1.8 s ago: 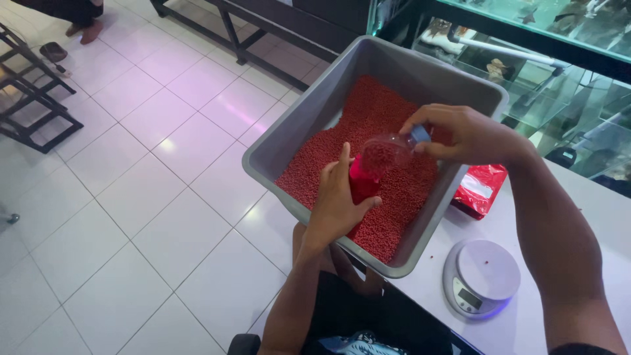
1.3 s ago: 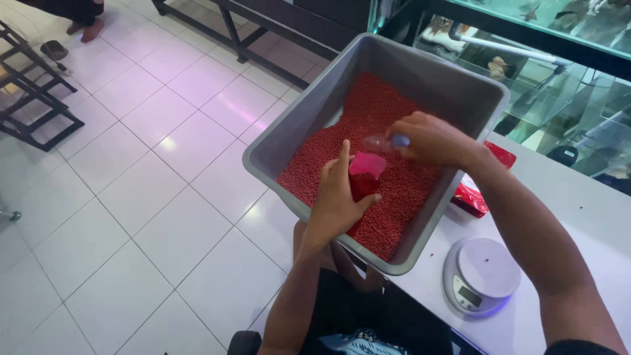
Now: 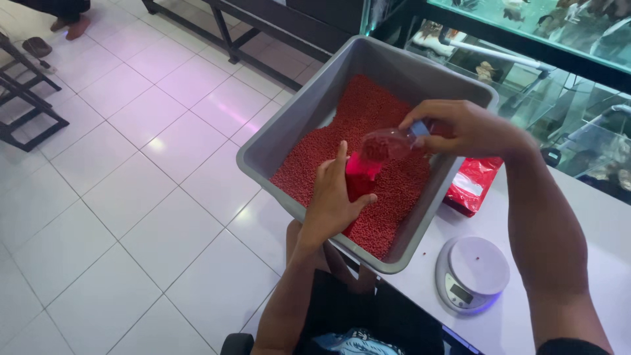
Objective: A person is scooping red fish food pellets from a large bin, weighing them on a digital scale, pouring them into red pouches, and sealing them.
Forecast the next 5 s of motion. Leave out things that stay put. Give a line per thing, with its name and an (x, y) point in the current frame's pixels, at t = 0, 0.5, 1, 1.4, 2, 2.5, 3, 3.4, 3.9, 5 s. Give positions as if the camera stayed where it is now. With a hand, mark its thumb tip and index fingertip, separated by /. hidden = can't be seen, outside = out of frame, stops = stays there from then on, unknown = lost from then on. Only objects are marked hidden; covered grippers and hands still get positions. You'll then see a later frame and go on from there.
clear plastic bottle scoop with blue cap: (391, 142) (388, 182) (390, 195) (410, 138) (395, 123) (377, 211) (404, 159) (394, 141) (388, 146) (400, 134)
right hand: (420, 145)/(402, 131) (399, 185)/(390, 180) (400, 197)/(391, 197) (432, 125)/(419, 118) (414, 131)/(407, 106) (391, 224)/(394, 218) (424, 143)/(410, 140) (423, 142)/(403, 123) (400, 154)/(393, 135) (429, 116)/(410, 110)

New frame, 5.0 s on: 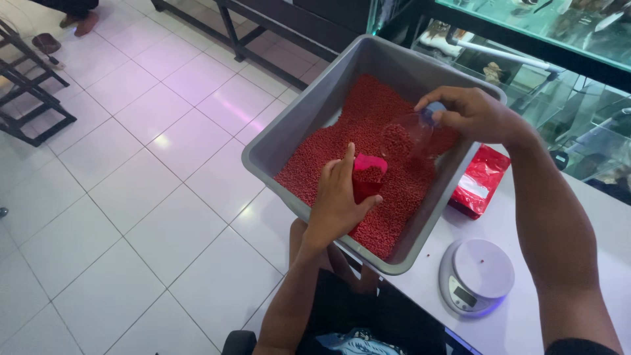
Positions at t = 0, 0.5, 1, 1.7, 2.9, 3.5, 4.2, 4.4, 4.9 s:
clear plastic bottle scoop with blue cap: (407, 134) (393, 129) (385, 209) stops
red stand-up pouch: (368, 180) (368, 180) (366, 185) (456, 181) (615, 353) (614, 350) (551, 259) (550, 264) (545, 262)
left hand: (382, 200)/(352, 146) (379, 201)/(351, 146) (380, 191)/(341, 135) (433, 184)/(435, 148) (606, 317)/(611, 322) (600, 332)/(619, 326) (532, 243)/(550, 247) (532, 249)/(550, 242) (465, 231)/(486, 226)
right hand: (437, 117)/(418, 110) (414, 138)/(408, 119) (386, 205)/(374, 174) (423, 227)/(466, 171) outside outside/(600, 343) (584, 283)/(537, 269) (585, 287)/(539, 264) (607, 311)/(565, 271)

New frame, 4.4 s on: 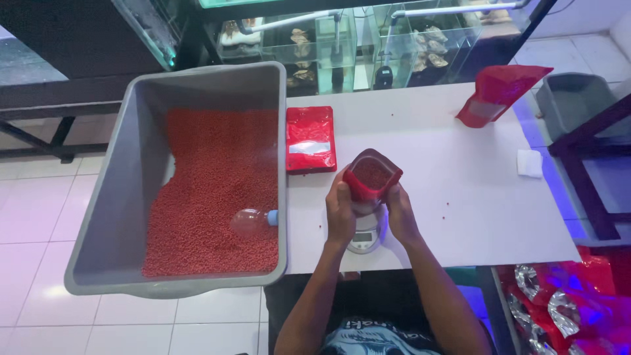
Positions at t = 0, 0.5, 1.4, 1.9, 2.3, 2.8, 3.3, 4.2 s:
red stand-up pouch: (371, 181) (371, 180) (368, 180) (361, 180) (329, 199) (305, 211) (295, 208) (333, 184)
left hand: (343, 184)/(359, 166) (304, 201)/(323, 181) (358, 222)/(345, 185) (366, 208)/(347, 178) (328, 220)/(308, 190) (295, 229)/(283, 199) (290, 227)/(283, 200) (338, 206)/(318, 176)
right hand: (395, 183)/(369, 184) (415, 190)/(390, 175) (386, 208)/(385, 184) (365, 217)/(380, 188) (353, 235)/(375, 191) (333, 236)/(365, 178) (320, 230)/(345, 172) (345, 224)/(359, 184)

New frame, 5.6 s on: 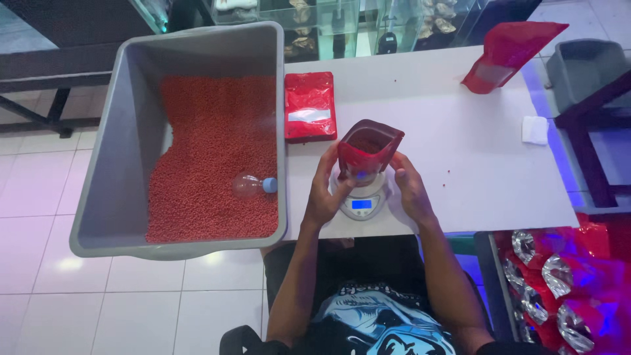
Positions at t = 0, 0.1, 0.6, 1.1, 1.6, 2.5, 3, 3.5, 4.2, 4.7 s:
red stand-up pouch: (368, 154) (368, 154) (367, 153) (364, 154) (325, 152) (292, 165) (290, 164) (321, 151) (364, 154) (364, 153)
left hand: (355, 182)/(339, 142) (360, 182)/(341, 140) (373, 183)/(346, 140) (369, 179)/(347, 143) (336, 175)/(311, 150) (292, 183)/(290, 157) (295, 180)/(287, 154) (327, 169)/(310, 145) (363, 179)/(337, 134) (342, 178)/(327, 135)
right hand: (399, 165)/(380, 145) (394, 168)/(382, 149) (372, 179)/(375, 156) (363, 181)/(369, 161) (354, 193)/(374, 148) (332, 183)/(349, 129) (329, 181)/(341, 131) (345, 188)/(354, 151) (382, 165)/(369, 152) (398, 163)/(375, 145)

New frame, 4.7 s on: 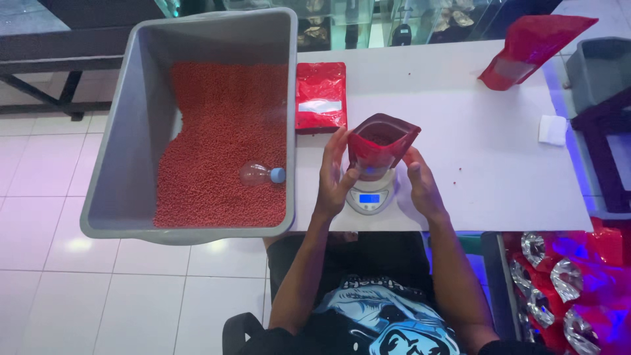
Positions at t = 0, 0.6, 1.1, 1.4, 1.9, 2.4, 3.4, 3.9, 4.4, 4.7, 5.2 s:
red stand-up pouch: (380, 148) (380, 148) (380, 148) (380, 148) (380, 148) (367, 147) (312, 149) (311, 148) (345, 145) (372, 147) (377, 147)
left hand: (357, 172)/(343, 128) (361, 174)/(349, 130) (339, 167)/(337, 128) (338, 168)/(338, 128) (362, 175)/(346, 131) (369, 166)/(345, 135) (302, 171)/(291, 143) (301, 170)/(292, 141) (341, 160)/(322, 130) (364, 161)/(351, 130) (355, 161)/(341, 124)
right hand: (416, 160)/(391, 140) (409, 161)/(385, 146) (410, 162)/(385, 149) (409, 162)/(383, 151) (391, 167)/(382, 151) (375, 178)/(382, 153) (345, 173)/(389, 106) (346, 171)/(376, 109) (351, 186)/(369, 146) (356, 184)/(372, 162) (400, 161)/(386, 133)

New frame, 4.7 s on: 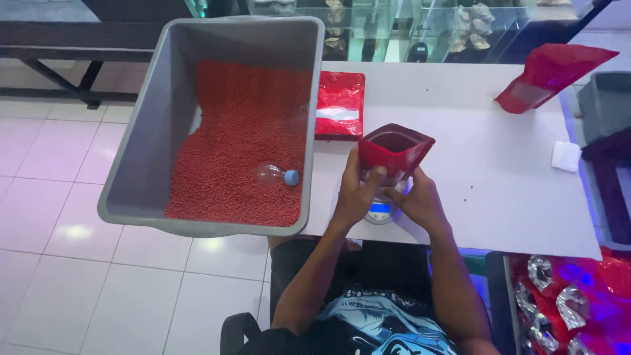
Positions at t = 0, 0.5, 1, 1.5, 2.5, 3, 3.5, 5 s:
red stand-up pouch: (392, 157) (399, 158) (399, 159) (399, 157) (478, 176) (486, 191) (481, 199) (477, 204)
left hand: (386, 170)/(374, 138) (378, 169)/(365, 132) (373, 170)/(364, 135) (381, 173)/(371, 140) (462, 178)/(460, 154) (474, 191)/(475, 165) (478, 198)/(482, 176) (470, 192)/(473, 181)
right hand: (372, 192)/(390, 172) (423, 173)/(408, 145) (423, 173)/(410, 147) (402, 177)/(412, 151) (475, 188)/(489, 172) (493, 197)/(503, 187) (491, 202)/(506, 186) (501, 205)/(509, 196)

